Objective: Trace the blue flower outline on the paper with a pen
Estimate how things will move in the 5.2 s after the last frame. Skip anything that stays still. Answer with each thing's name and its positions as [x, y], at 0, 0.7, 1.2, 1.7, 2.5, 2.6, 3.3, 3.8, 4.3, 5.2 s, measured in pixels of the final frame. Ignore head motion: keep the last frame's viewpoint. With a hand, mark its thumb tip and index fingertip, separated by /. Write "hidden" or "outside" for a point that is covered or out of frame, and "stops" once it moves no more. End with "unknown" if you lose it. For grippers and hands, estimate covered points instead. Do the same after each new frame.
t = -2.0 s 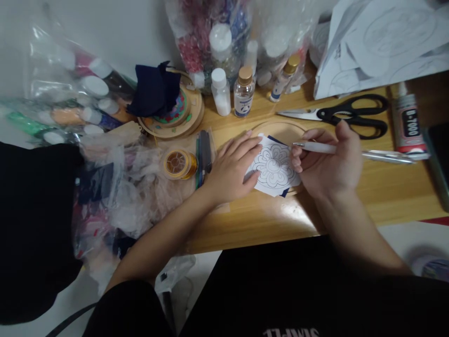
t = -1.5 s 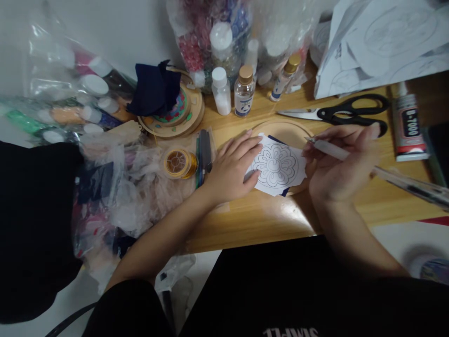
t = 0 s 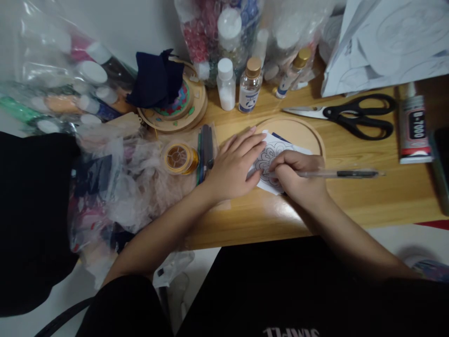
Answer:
clear pen with white grip and black clip: [326, 174] [329, 173] [327, 173] [328, 173] [329, 173] [330, 173] [332, 172] [335, 172] [335, 173] [341, 172]

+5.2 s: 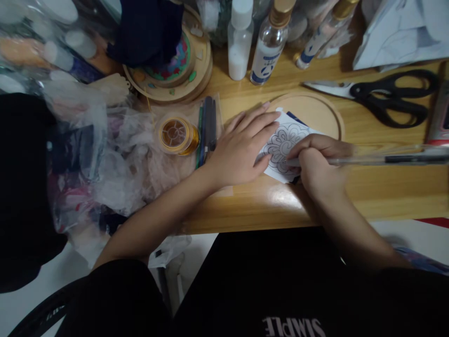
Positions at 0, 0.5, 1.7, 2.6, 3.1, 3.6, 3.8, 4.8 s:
clear pen with white grip and black clip: [366, 161] [373, 156] [359, 154] [358, 148] [354, 150] [355, 149] [356, 149] [359, 147]
right hand: [297, 152]/[288, 161] [306, 149]/[295, 153] [296, 138]/[286, 141] [294, 140]/[284, 147] [292, 141]/[285, 149] stops

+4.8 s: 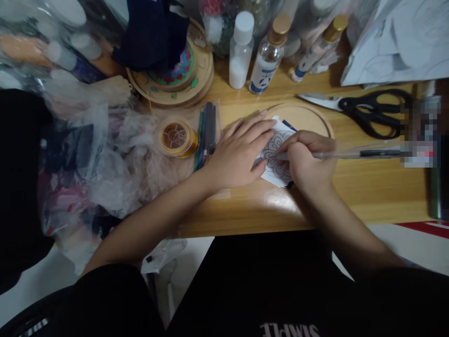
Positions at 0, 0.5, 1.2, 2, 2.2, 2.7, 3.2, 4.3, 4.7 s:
clear pen with white grip and black clip: [347, 154] [348, 157] [356, 157] [353, 155] [353, 155] [360, 157] [345, 159] [348, 159] [356, 159]

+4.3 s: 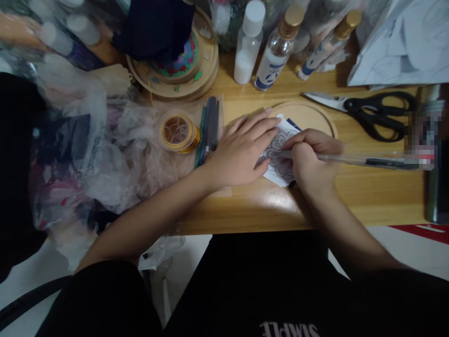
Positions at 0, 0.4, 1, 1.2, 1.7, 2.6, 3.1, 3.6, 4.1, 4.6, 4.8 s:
clear pen with white grip and black clip: [352, 160] [361, 160] [356, 159] [356, 159] [359, 159] [360, 159] [370, 158] [368, 172] [361, 168] [365, 168] [362, 168]
right hand: [293, 146]/[280, 150] [297, 146]/[285, 152] [296, 145]/[285, 152] [296, 146]/[284, 153] [297, 144]/[286, 152] [298, 146]/[286, 153] [306, 144]/[294, 145] [305, 154]/[292, 156] [299, 152]/[287, 158] stops

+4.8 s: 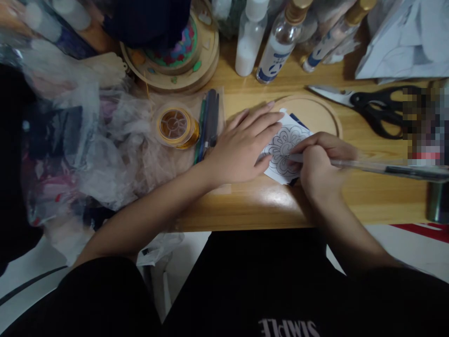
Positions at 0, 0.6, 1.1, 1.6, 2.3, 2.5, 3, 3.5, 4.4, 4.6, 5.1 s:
clear pen with white grip and black clip: [368, 166] [364, 165] [365, 165] [361, 165] stops

